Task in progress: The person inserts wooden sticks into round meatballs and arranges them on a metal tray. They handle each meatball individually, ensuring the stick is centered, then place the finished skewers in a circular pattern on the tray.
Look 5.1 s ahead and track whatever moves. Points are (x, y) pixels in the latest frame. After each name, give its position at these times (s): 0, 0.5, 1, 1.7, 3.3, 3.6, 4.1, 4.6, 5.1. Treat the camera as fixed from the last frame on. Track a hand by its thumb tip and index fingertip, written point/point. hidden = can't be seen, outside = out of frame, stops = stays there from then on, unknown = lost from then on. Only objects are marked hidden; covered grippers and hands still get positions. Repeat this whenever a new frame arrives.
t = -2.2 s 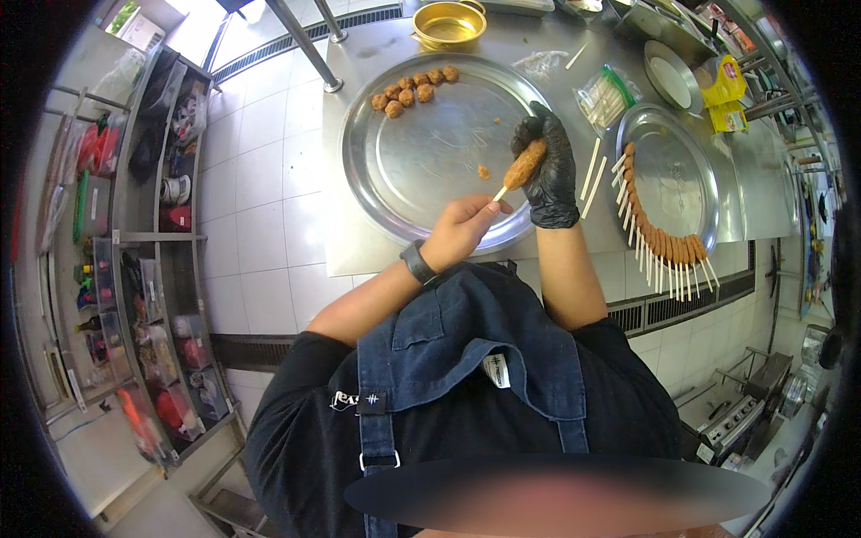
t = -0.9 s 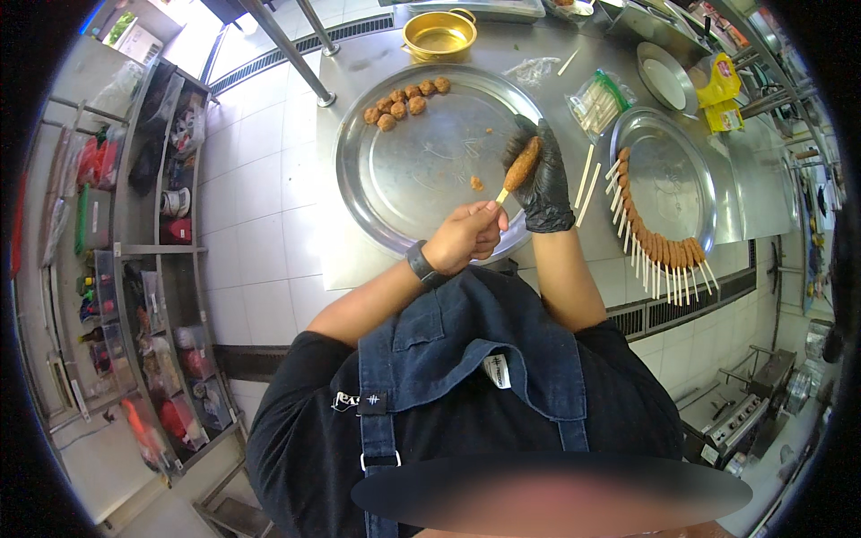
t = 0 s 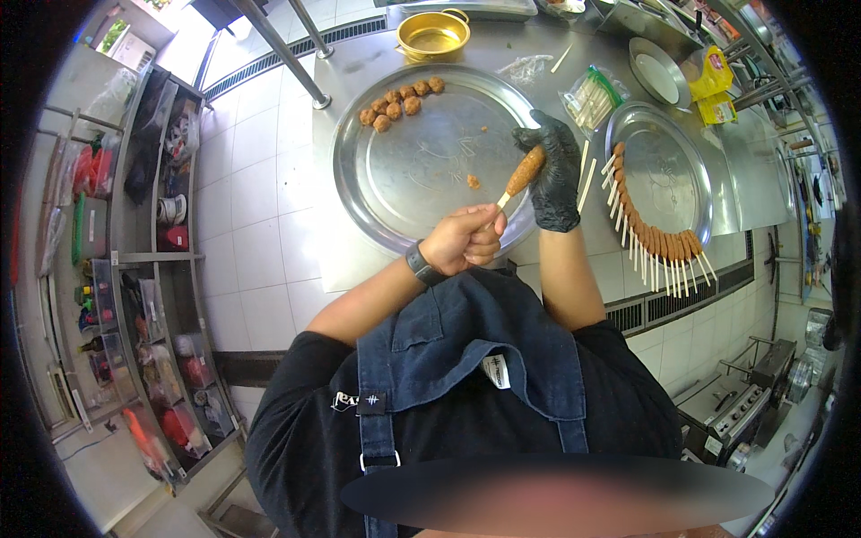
meat skewer on wooden stick: (521, 176) (507, 186) (469, 191) (466, 191) (579, 174) (608, 161) (614, 137) (608, 139) (610, 143)
left hand: (490, 204)/(495, 228) (476, 215)/(479, 240) (441, 223)/(448, 247) (436, 225)/(450, 231) (564, 217)/(565, 225) (579, 188)/(588, 204) (593, 137)/(585, 147) (592, 136)/(584, 146) (584, 154)/(570, 161)
right hand: (553, 129)/(535, 113) (567, 145)/(520, 145) (531, 150)/(493, 120) (529, 162)/(480, 134) (635, 155)/(596, 128) (673, 191)/(654, 163) (679, 327)/(681, 316) (674, 348)/(673, 334) (676, 336)/(671, 322)

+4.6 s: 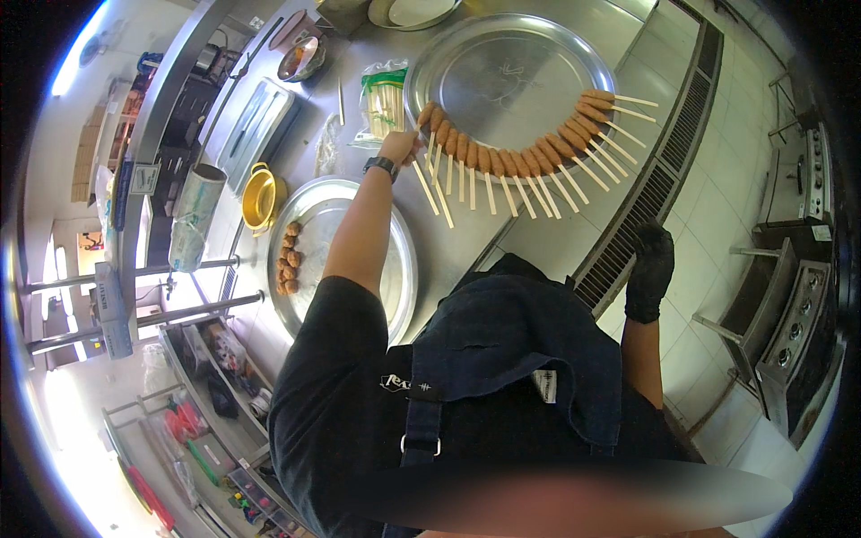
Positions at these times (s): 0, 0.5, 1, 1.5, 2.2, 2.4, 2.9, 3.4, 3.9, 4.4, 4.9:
left hand: (416, 131)/(418, 146) (414, 161)/(415, 175) (432, 155)/(434, 156) (434, 152)/(436, 157) (408, 142)/(415, 154) (401, 142)/(407, 147) (392, 140)/(398, 146) (387, 140)/(396, 144) (388, 137)/(394, 140) (393, 151)/(394, 158) (472, 179)/(476, 183)
right hand: (663, 238)/(651, 222) (653, 224)/(638, 212) (622, 212)/(616, 199) (633, 213)/(618, 203) (631, 215)/(618, 205) (631, 213)/(619, 203) (630, 211)/(616, 201) (626, 210)/(613, 200) (622, 207)/(610, 198) (623, 203)/(609, 195) (610, 199)/(601, 190)

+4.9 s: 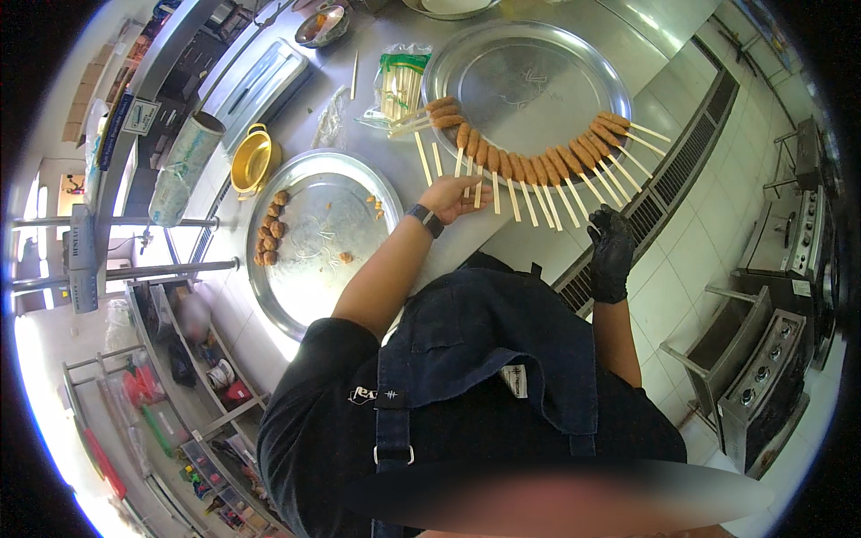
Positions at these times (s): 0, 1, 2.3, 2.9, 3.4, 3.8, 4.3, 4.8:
bunch of three meat skewers: (471, 153) (457, 141) stops
bunch of three meat skewers: (507, 174) (507, 174) (507, 174) (502, 173) (500, 172) (499, 163) (489, 164) (490, 173)
left hand: (477, 176)/(480, 181) (437, 154)/(436, 164) (517, 197)/(528, 211) (513, 196)/(519, 202) (506, 200)/(511, 205) (499, 193)/(503, 197) (479, 194)/(482, 200) (465, 176)/(472, 193)

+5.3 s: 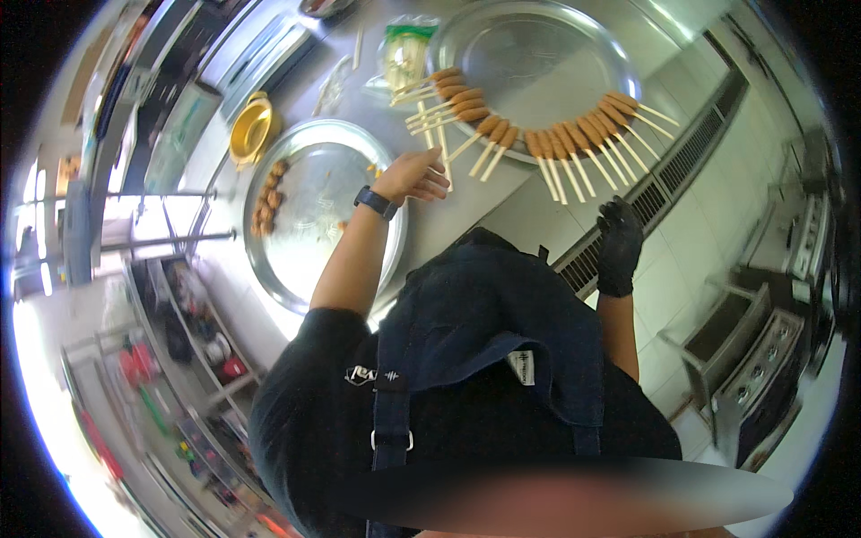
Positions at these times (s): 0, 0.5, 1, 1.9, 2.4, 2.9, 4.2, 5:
flat wooden stick: (445, 156) (413, 160) (380, 186) (253, 412) (248, 407) (225, 384) (259, 302) (257, 310)
orange-brown meatball: (266, 227) (266, 227) (266, 227) (275, 221) (272, 227) hidden (318, 236) (314, 238)
left hand: (438, 151)/(442, 172) (450, 186)/(444, 184) (441, 216)/(435, 216) (317, 389)/(325, 389) (311, 391)/(314, 385) (291, 360)/(291, 352) (339, 263)/(347, 263) (336, 269)/(361, 285)
right hand: (614, 215)/(612, 201) (584, 164)/(568, 154) (575, 166)/(559, 155) (280, 224)/(277, 210) (275, 229)/(276, 215) (323, 261)/(311, 251) (313, 200)/(306, 221) (303, 204)/(306, 225)

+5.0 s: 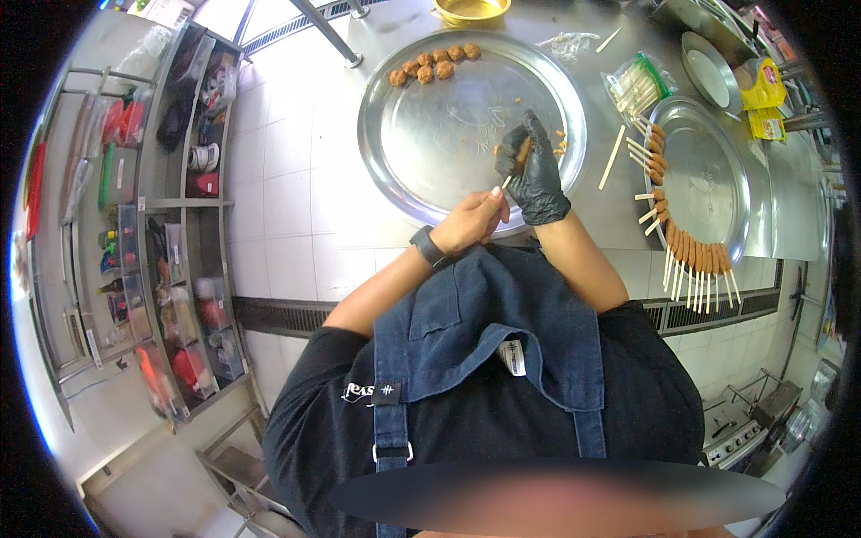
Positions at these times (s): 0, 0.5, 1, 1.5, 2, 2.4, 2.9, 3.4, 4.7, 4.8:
flat wooden stick: (506, 183) (494, 189) (499, 194) (505, 196) (520, 199) (535, 191) (560, 192) (531, 181) (451, 183) (452, 183)
orange-brown meatball: (522, 152) (508, 161) (507, 165) (518, 170) (538, 166) (554, 164) (588, 169) (554, 148) (445, 150) (446, 150)
left hand: (496, 190)/(502, 222) (488, 199)/(494, 226) (491, 204)/(500, 228) (503, 207)/(508, 229) (517, 206)/(521, 234) (527, 202)/(528, 235) (554, 204)/(555, 233) (524, 186)/(529, 222) (453, 192)/(459, 210) (453, 194)/(459, 212)
right hand: (529, 114)/(519, 133) (528, 125)/(507, 131) (523, 140)/(513, 147) (533, 128)/(514, 133) (543, 131)/(530, 141) (556, 126)/(545, 139) (585, 129)/(572, 134) (535, 149)/(528, 122) (456, 162)/(461, 161) (457, 164)/(461, 162)

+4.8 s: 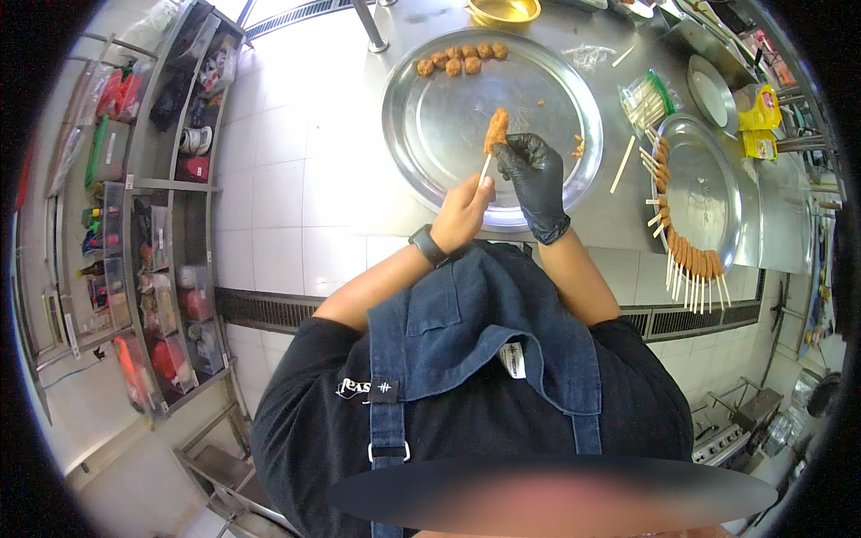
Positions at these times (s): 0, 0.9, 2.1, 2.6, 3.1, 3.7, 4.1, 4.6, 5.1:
flat wooden stick: (486, 167) (477, 158) (495, 153) (509, 151) (513, 145) (498, 138) (490, 141) (493, 144) (510, 150)
orange-brown meatball: (496, 130) (481, 123) (502, 120) (519, 119) (523, 114) (502, 106) (490, 108) (492, 112) (516, 118)
left hand: (488, 177)/(489, 196) (482, 170)/(490, 194) (497, 166)/(503, 189) (510, 163)/(514, 187) (514, 156)/(518, 181) (501, 149)/(508, 172) (495, 152)/(504, 173) (494, 156)/(509, 178) (508, 163)/(520, 186)
right hand: (498, 147)/(500, 146) (507, 154)/(502, 136) (536, 145)/(534, 135) (567, 141)/(556, 138) (567, 137)/(561, 126) (553, 123)/(549, 111) (549, 116)/(540, 109) (528, 122)/(518, 115) (527, 133)/(527, 126)

